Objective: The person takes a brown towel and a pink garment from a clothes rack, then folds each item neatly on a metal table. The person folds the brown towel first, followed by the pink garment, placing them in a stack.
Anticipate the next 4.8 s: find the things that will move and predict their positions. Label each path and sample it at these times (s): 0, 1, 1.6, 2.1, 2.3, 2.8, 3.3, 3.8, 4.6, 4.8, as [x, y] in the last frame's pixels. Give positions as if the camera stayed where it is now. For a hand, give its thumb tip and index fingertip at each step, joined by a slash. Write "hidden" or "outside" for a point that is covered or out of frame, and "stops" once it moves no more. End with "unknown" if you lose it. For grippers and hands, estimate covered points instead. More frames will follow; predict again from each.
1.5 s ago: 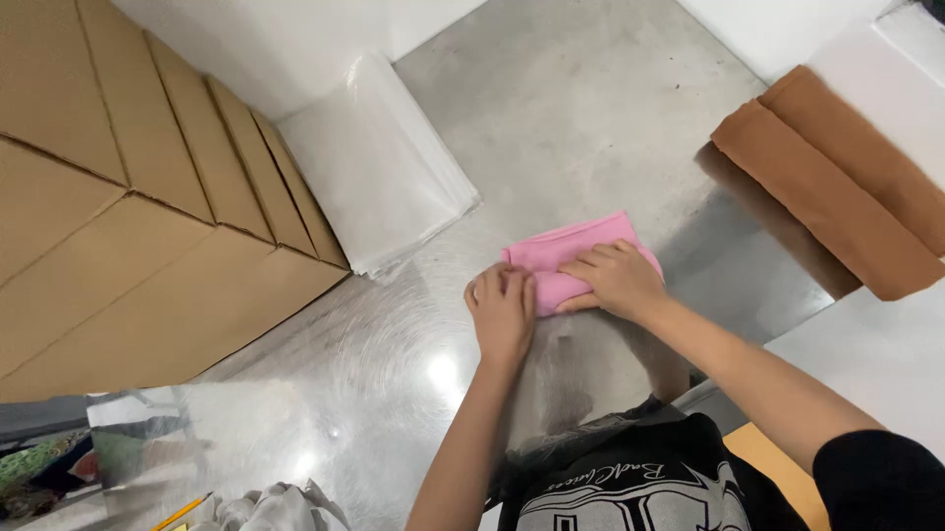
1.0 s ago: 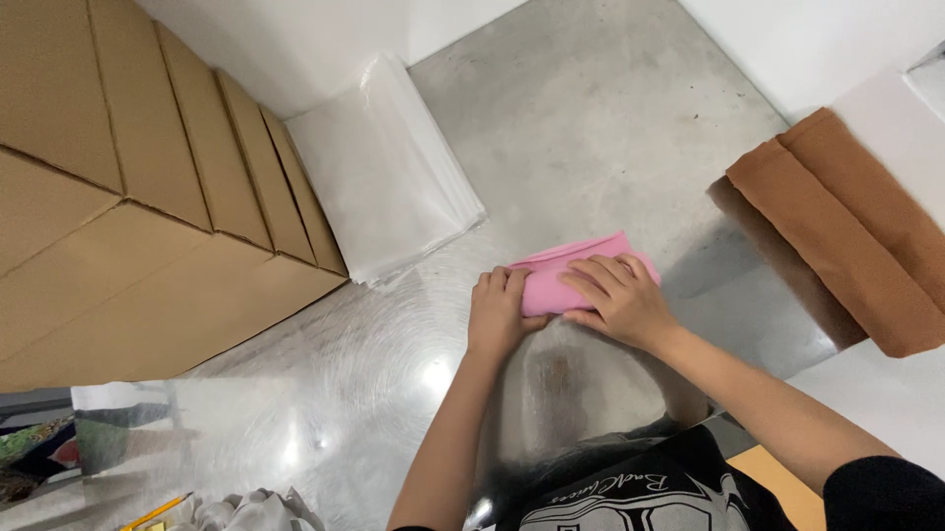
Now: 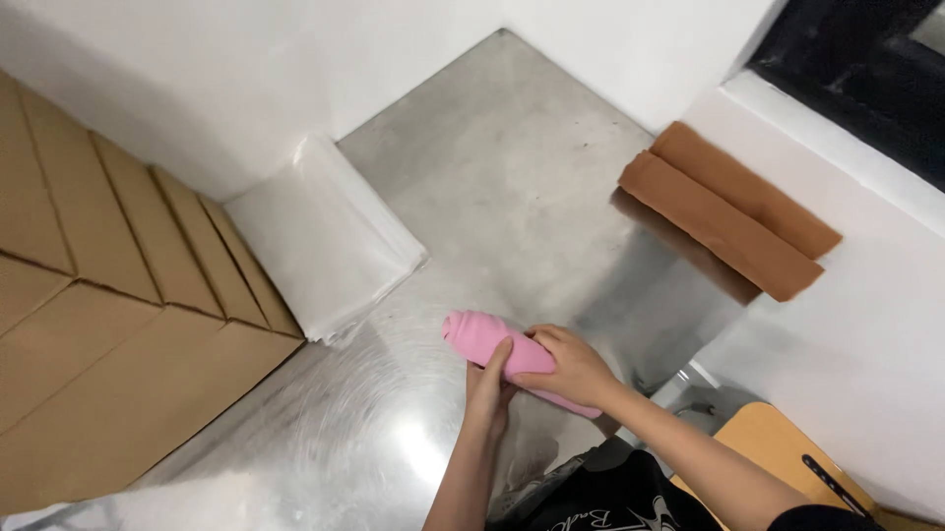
pink garment: [520, 361] [783, 182] [788, 163] hidden hidden hidden hidden hidden hidden hidden
left hand: [513, 326]/[486, 331] [617, 241]/[608, 237] [615, 275]/[607, 266] [454, 360]/[455, 344] outside outside outside unknown
right hand: [511, 383]/[528, 353] [761, 206]/[767, 179] [730, 192]/[746, 148] [529, 284]/[502, 253] [445, 389]/[411, 367] outside unknown

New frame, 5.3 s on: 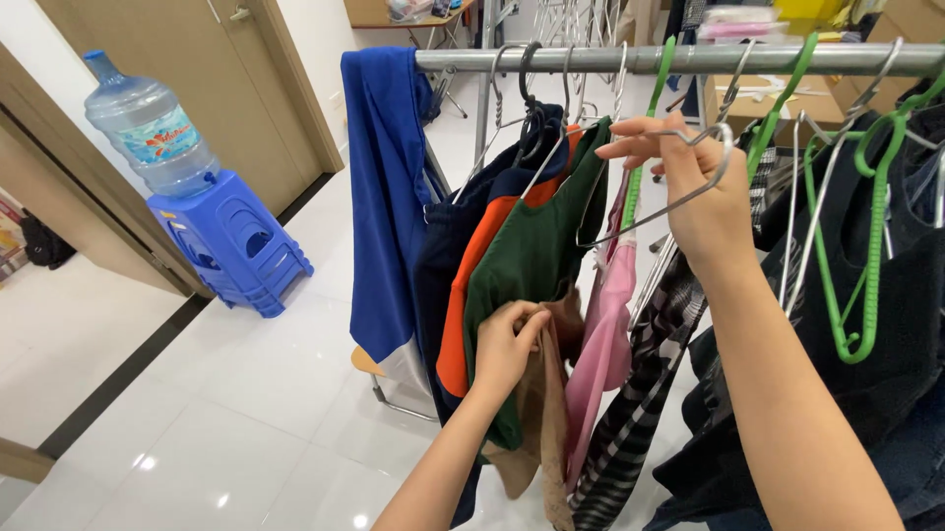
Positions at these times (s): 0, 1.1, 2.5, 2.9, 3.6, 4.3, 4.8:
tan patterned T-shirt: [543, 406] [518, 452] outside outside outside outside outside
silver wire hanger: [650, 184] [529, 223] hidden hidden hidden hidden hidden
left hand: [545, 315]/[545, 316] [498, 397]/[490, 395] outside outside unknown
right hand: [669, 112]/[613, 129] [523, 403]/[510, 401] unknown

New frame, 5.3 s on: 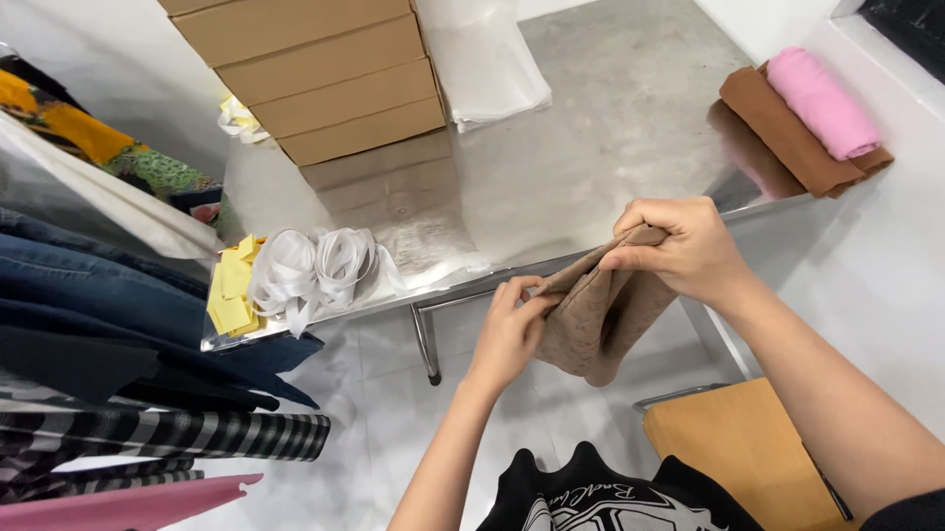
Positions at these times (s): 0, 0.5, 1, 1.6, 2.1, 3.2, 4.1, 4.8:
tan patterned T-shirt: [602, 313] [616, 316] [650, 311] [616, 309] [641, 287] [646, 107] [624, 125] [632, 123]
left hand: [537, 313]/[556, 306] [558, 381]/[548, 376] [525, 361]/[526, 356] [476, 290]/[480, 287] [491, 299]/[486, 302] [459, 91]/[459, 91] [491, 110]/[490, 114] [504, 99]/[477, 113]
right hand: [600, 255]/[620, 250] [631, 227]/[652, 230] [705, 221]/[721, 233] [775, 266]/[765, 255] [799, 231]/[793, 213] outside [622, 78]/[633, 78] [566, 153]/[567, 146]

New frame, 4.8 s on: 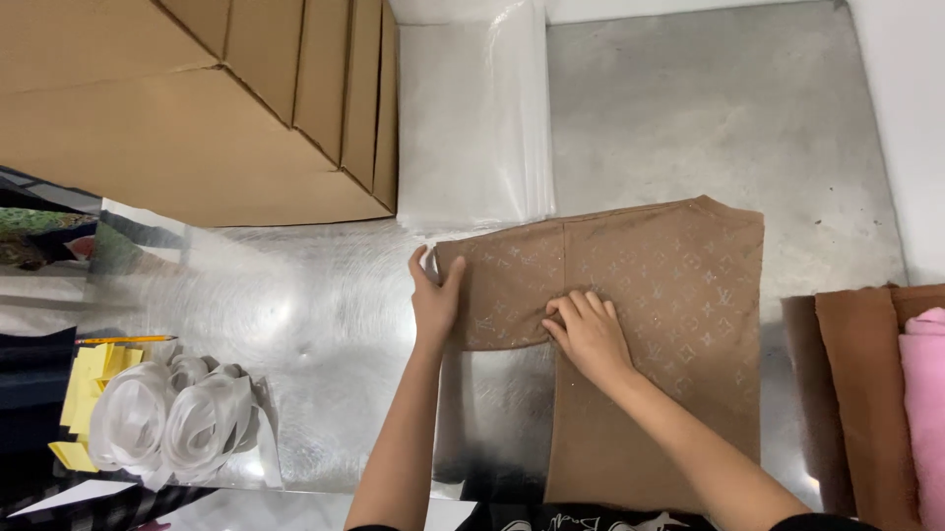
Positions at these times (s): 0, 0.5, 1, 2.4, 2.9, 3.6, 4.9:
tan patterned T-shirt: [650, 347] [644, 365] [642, 371] [646, 377] [646, 382] [650, 380] [658, 357]
left hand: [462, 255]/[425, 246] [480, 321]/[454, 269] [470, 330]/[457, 321] [551, 357]/[548, 342] [574, 396]/[586, 390] [585, 429]/[599, 416] [605, 239]/[610, 227]
right hand: [547, 327]/[552, 314] [529, 326]/[540, 297] [500, 360]/[505, 317] [664, 349]/[698, 319] [690, 335]/[709, 327] [693, 325]/[702, 327] [785, 233]/[786, 236]

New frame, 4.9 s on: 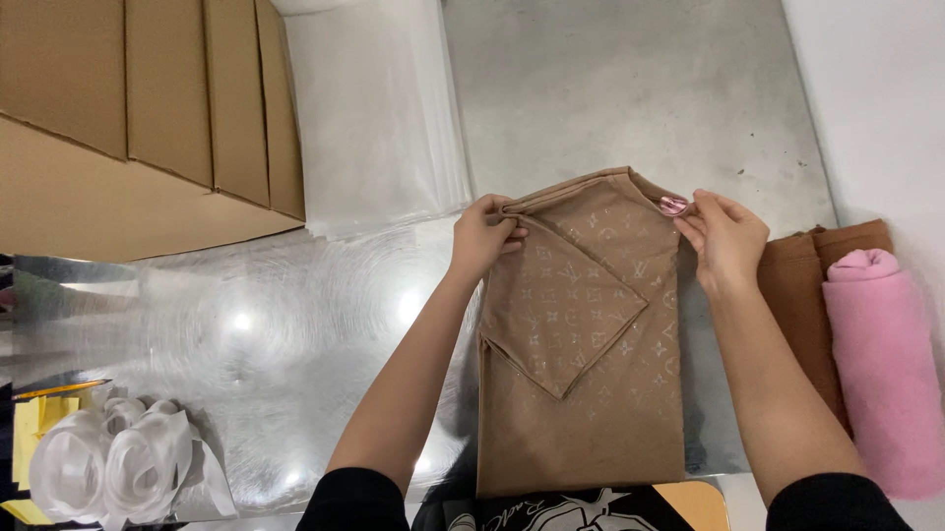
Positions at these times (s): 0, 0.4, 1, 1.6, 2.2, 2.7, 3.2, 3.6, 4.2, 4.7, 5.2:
tan patterned T-shirt: [582, 336] [585, 390] [578, 399] [580, 398] [581, 415] [582, 427] [582, 407] [587, 405] [588, 403] [589, 381] [591, 406]
left hand: [512, 222]/[519, 208] [504, 341]/[513, 330] [502, 304]/[478, 282] [503, 319]/[491, 274] [489, 326]/[497, 321] [509, 356]/[505, 340] [495, 343]/[497, 308] [497, 326]/[501, 322] [502, 334]/[502, 315] [502, 289]/[504, 269] [506, 363]/[511, 337]
right hand: [696, 190]/[701, 193] [691, 304]/[693, 300] [667, 293]/[689, 284] [657, 295]/[680, 264] [646, 334]/[639, 321] [638, 362]/[646, 339] [640, 332]/[643, 303] [657, 335]/[653, 324] [633, 354]/[638, 310] [647, 303]/[649, 284] [636, 357]/[645, 346]

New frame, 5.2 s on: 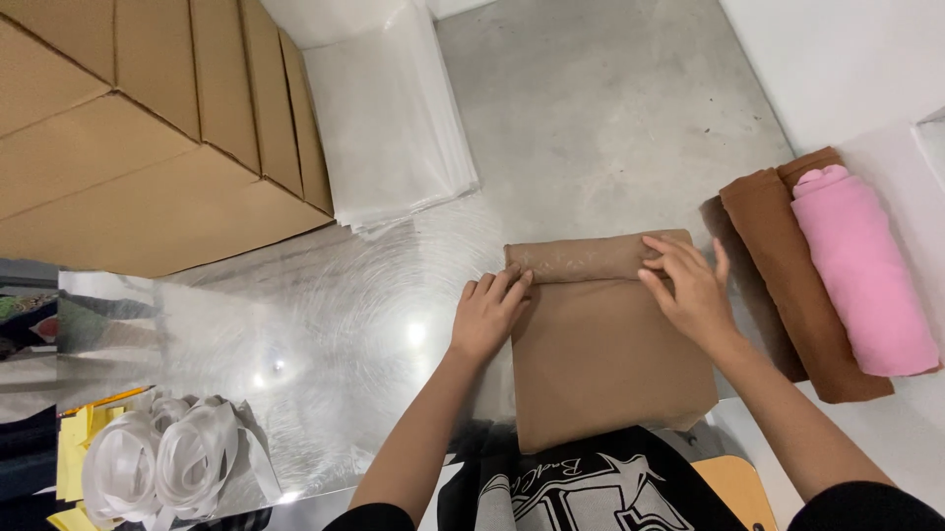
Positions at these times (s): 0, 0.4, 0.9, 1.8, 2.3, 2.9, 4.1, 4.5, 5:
tan patterned T-shirt: [607, 324] [608, 330] [598, 307] [594, 317] [580, 288] [577, 301] [575, 316] stops
left hand: [526, 302]/[528, 275] [525, 295]/[528, 279] [523, 260]/[528, 230] [520, 309]/[524, 277] [527, 276]/[530, 232] [522, 317]/[525, 276] [542, 311]/[536, 274] [529, 327]/[535, 286] [516, 345]/[540, 320]
right hand: [639, 272]/[646, 265] [601, 282]/[599, 250] [602, 255]/[602, 226] [599, 287]/[606, 253] [599, 272]/[592, 236] [550, 290]/[561, 246] [565, 321]/[566, 267] [631, 313]/[603, 271] [596, 327]/[606, 287]

